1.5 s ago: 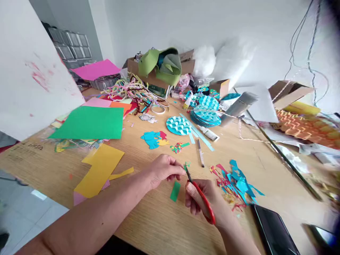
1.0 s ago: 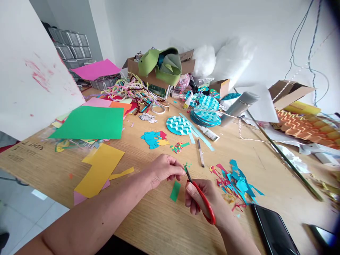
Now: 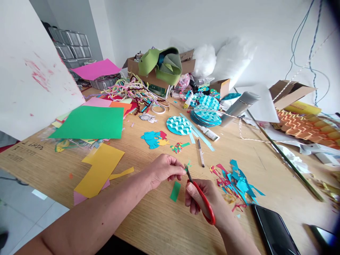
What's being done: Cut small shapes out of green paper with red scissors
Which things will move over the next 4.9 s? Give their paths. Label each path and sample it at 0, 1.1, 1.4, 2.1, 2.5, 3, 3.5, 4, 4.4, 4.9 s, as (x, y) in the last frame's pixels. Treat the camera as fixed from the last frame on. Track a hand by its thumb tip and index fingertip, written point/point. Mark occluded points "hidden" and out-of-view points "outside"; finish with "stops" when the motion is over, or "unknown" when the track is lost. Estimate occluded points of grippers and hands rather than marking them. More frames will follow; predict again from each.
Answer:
red-handled scissors: (200, 195) (200, 195) (200, 195) (201, 193) (209, 184) (215, 182) (217, 181) (213, 183) (210, 183) (207, 185)
small green paper piece: (187, 166) (187, 168) (187, 168) (186, 167) (188, 172) (195, 173) (197, 173) (192, 174) (189, 171) (185, 170)
left hand: (188, 173)/(183, 172) (186, 171)/(182, 172) (186, 171)/(183, 171) (188, 169)/(183, 169) (194, 175)/(187, 174) (185, 170)/(181, 170) (166, 165)/(167, 170) (195, 178)/(192, 180) (190, 172)/(186, 172) (191, 177)/(187, 179)
right hand: (181, 186)/(187, 201) (180, 188)/(188, 201) (180, 188)/(188, 201) (182, 185)/(190, 200) (191, 173)/(189, 174) (196, 171)/(198, 178) (199, 170)/(199, 176) (193, 172)/(196, 183) (190, 173)/(191, 181) (187, 179)/(191, 188)

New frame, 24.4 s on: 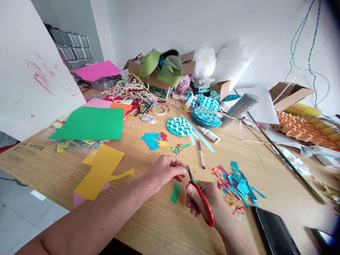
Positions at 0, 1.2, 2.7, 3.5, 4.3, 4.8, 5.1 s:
red-handled scissors: (201, 196) (201, 195) (208, 188) (217, 186) (223, 177) (198, 199) (203, 190)
small green paper piece: (188, 170) (188, 171) (181, 162) hidden hidden hidden hidden
left hand: (189, 172)/(186, 171) (191, 174)/(187, 173) (182, 163)/(180, 164) (166, 164)/(166, 169) (171, 164)/(175, 165) (170, 155)/(176, 153) (166, 147)/(169, 142)
right hand: (180, 187)/(189, 204) (180, 187)/(189, 204) (188, 175)/(194, 197) (203, 166)/(200, 189) (241, 163)/(204, 172) (182, 191)/(192, 197) (189, 178)/(202, 191)

